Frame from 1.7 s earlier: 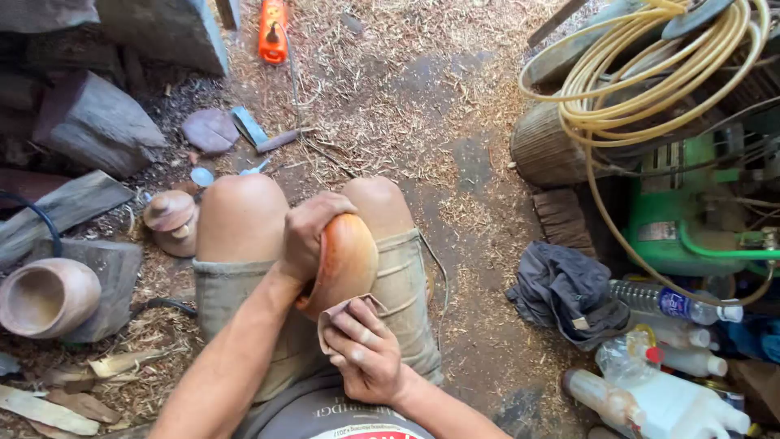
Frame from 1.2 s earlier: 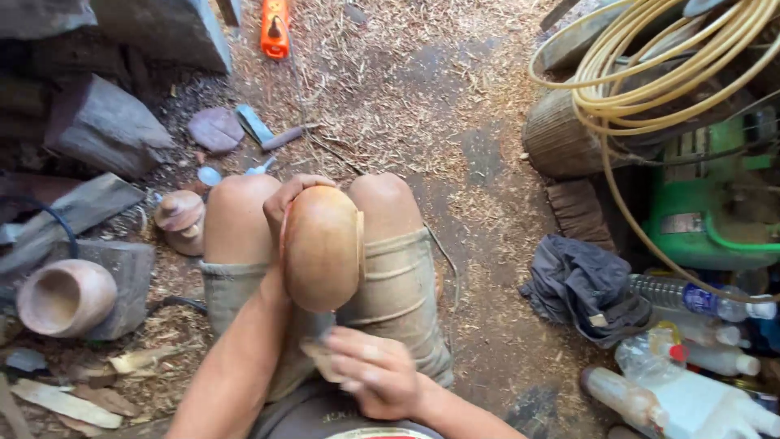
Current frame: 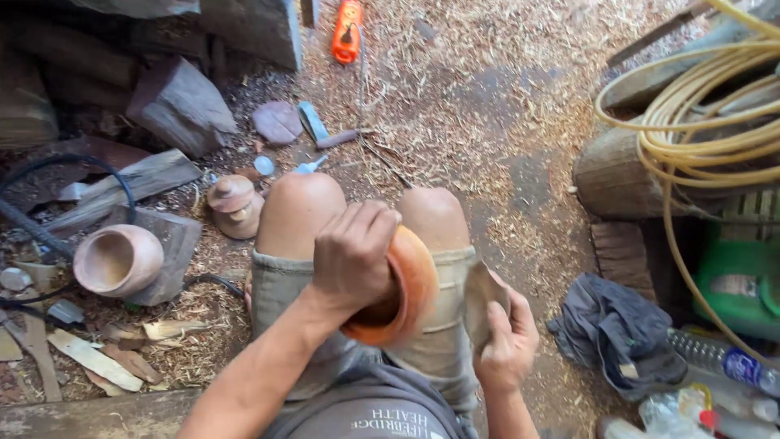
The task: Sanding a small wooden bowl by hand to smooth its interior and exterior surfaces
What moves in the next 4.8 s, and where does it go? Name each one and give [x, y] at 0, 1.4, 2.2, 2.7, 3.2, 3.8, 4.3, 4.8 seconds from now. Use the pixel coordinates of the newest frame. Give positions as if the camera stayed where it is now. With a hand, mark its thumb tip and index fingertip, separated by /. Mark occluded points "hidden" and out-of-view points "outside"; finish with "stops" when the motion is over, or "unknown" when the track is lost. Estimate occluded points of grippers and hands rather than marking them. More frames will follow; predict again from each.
piece of sandpaper: [484, 305] [435, 248] [443, 242] [433, 242] [438, 255] [440, 292] [443, 279] [449, 273]
left hand: [385, 233]/[395, 225] [410, 242]/[415, 232] [395, 234]/[382, 233] [397, 229]/[383, 234] [394, 232]/[386, 234] [396, 228]/[383, 231] [398, 231]/[389, 230] [400, 234]/[390, 233]
right hand: [494, 304]/[496, 282] [431, 250]/[431, 236] [430, 234]/[429, 228] [418, 236]/[419, 240] [430, 253]/[426, 258] [427, 307]/[434, 286] [436, 266]/[435, 254] [440, 264]/[439, 254]

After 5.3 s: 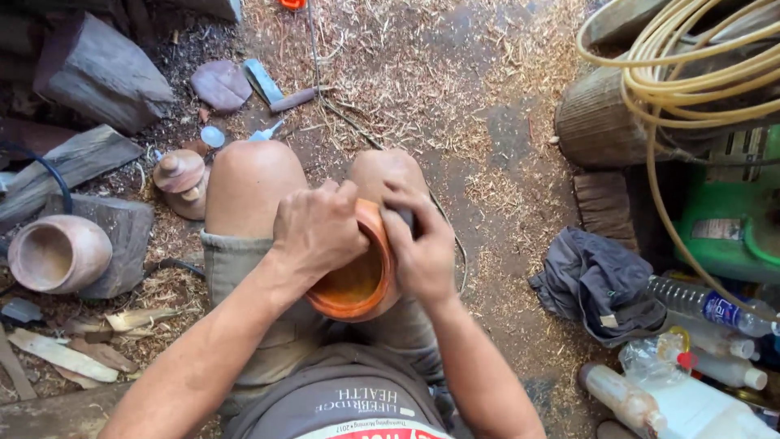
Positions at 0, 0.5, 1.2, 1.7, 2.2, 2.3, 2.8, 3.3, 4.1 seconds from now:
orange-brown wooden bowl: [350, 262] [351, 261] [348, 259] [352, 261] [360, 259] [354, 256] [349, 222] [358, 238] [358, 248]
piece of sandpaper: [403, 219] [390, 206] [400, 260] [407, 258] [404, 204] [402, 214] [406, 252] [403, 280] [413, 245]
left hand: [358, 208]/[345, 211] [358, 207]/[346, 206] [357, 210]/[346, 207] [354, 220]/[340, 214] [373, 213]/[370, 197] [369, 211]/[361, 201] [332, 184]/[337, 180] [351, 191]/[346, 196] [362, 198]/[356, 199]
right hand: [385, 213]/[384, 195] [383, 204]/[378, 192] [394, 254]/[395, 235] [391, 259]/[396, 250] [399, 209]/[399, 202] [398, 217]/[392, 203] [394, 243]/[388, 245] [394, 275]/[396, 276] [405, 237]/[405, 241]

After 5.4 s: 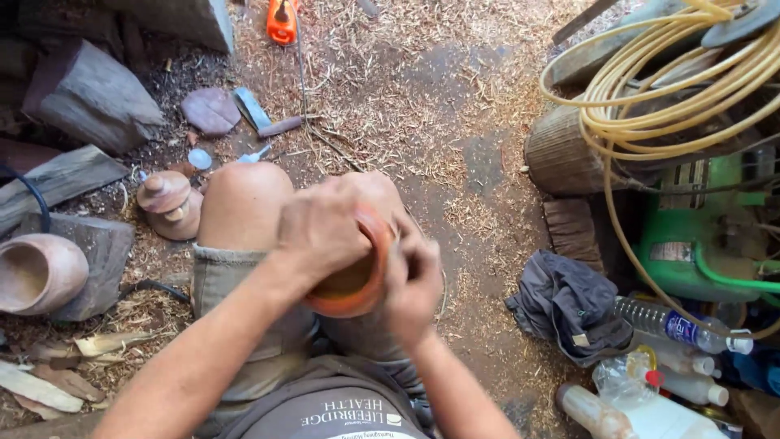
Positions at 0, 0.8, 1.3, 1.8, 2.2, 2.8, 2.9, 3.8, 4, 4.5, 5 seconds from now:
orange-brown wooden bowl: [350, 263] [342, 277] [336, 275] [337, 270] [340, 273] [340, 269] [342, 272] [336, 252] [338, 261] [339, 255] [333, 263]
piece of sandpaper: [403, 254] [372, 216] [382, 246] [377, 298] [379, 224] [371, 305] [395, 266] [358, 294] [367, 195] [375, 196] [384, 233]
left hand: [361, 217]/[355, 200] [353, 227]/[342, 223] [355, 226]/[344, 225] [316, 235]/[314, 217] [345, 220]/[335, 225] [342, 222]/[334, 223] [348, 226]/[339, 223] [332, 215]/[342, 215] [330, 217]/[352, 215] [352, 204]/[346, 203] [348, 215]/[344, 209]
right hand: [393, 244]/[399, 256] [357, 210]/[359, 208] [365, 235]/[372, 233] [376, 277]/[374, 300] [362, 223]/[368, 221] [371, 290]/[379, 293] [378, 250]/[386, 260] [335, 292]/[347, 294] [362, 193]/[365, 190] [368, 193]/[368, 187] [372, 224]/[378, 222]

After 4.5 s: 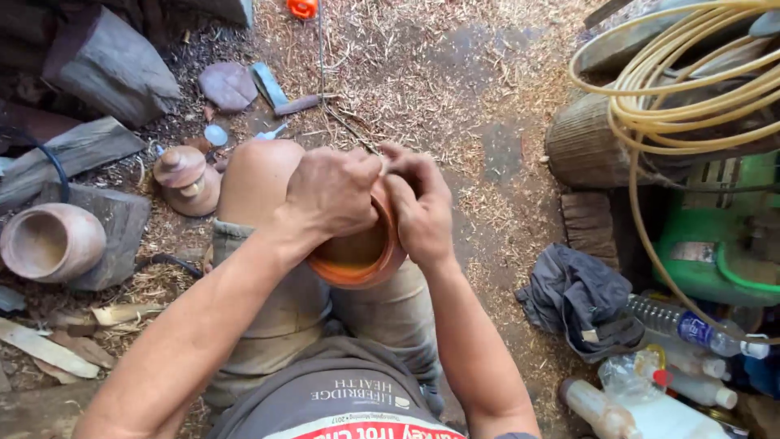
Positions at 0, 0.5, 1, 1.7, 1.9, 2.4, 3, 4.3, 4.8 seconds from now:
orange-brown wooden bowl: [356, 237] [349, 244] [347, 250] [350, 252] [351, 248] [353, 251] [352, 259] [356, 261] [352, 254]
piece of sandpaper: [397, 178] [404, 216] [401, 227] [405, 232] [409, 241] [393, 288] [407, 220] [397, 205] [382, 184]
left hand: [371, 185]/[365, 184] [367, 197]/[363, 190] [356, 206]/[342, 205] [360, 204]/[354, 205] [365, 200]/[354, 198] [361, 206]/[356, 203] [376, 218]/[381, 205] [368, 211]/[358, 204] [361, 205]/[354, 198]
right hand: [390, 175]/[390, 168] [391, 207]/[398, 206] [391, 218]/[391, 216] [397, 216]/[393, 217] [406, 224]/[403, 217] [390, 271]/[394, 269] [397, 210]/[397, 208] [374, 195]/[382, 187] [380, 188]/[381, 190]

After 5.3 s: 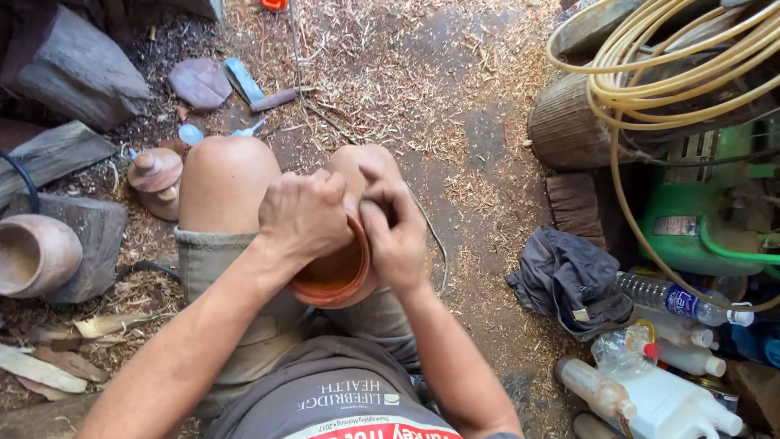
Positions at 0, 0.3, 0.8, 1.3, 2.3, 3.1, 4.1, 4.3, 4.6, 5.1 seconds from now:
orange-brown wooden bowl: [334, 254] [336, 258] [340, 250] [335, 241] [338, 238] [341, 258] [341, 254] [343, 262] [338, 258] [334, 256]
piece of sandpaper: [379, 210] [396, 218] [384, 197] [391, 233] [387, 261] [390, 204] [378, 299] [391, 205] [379, 284] [423, 307]
left hand: [343, 201]/[332, 198] [360, 214]/[360, 199] [349, 190]/[333, 195] [341, 185]/[328, 191] [341, 183]/[329, 190] [354, 213]/[340, 211] [351, 205]/[343, 207] [361, 218]/[354, 207] [356, 219]/[351, 204] [353, 288]/[355, 278]
right hand: [365, 202]/[366, 200] [381, 212]/[386, 210] [369, 187]/[373, 183] [386, 222]/[386, 225] [384, 251]/[385, 255] [379, 205]/[383, 206] [374, 282]/[384, 290] [376, 201]/[383, 201] [378, 263]/[387, 273] [440, 278]/[444, 273]

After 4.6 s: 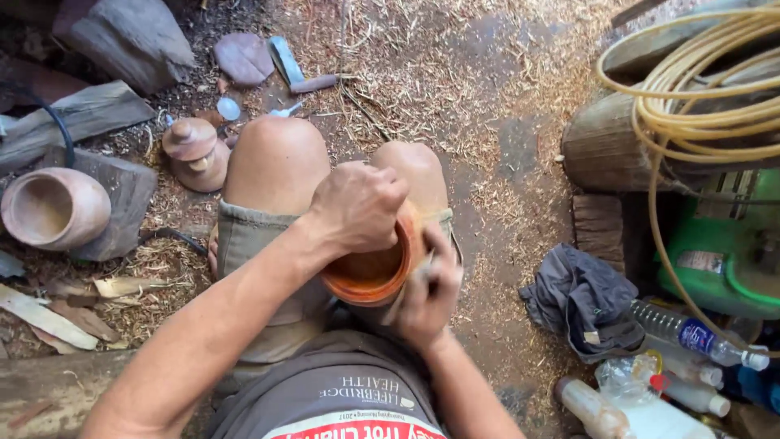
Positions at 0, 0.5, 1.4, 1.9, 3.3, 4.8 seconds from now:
piece of sandpaper: [414, 283] [459, 312] [410, 354] [401, 338] [402, 338] [435, 277]
left hand: [395, 214]/[391, 199] [400, 285]/[403, 275] [400, 326]/[394, 312] [387, 332]/[401, 298] [363, 364]/[379, 351] [349, 205]/[369, 188]
right hand: [415, 262]/[423, 272] [478, 285]/[483, 280] [435, 342]/[442, 363] [425, 347]/[428, 291] [458, 381]/[432, 333] [421, 258]/[430, 260]

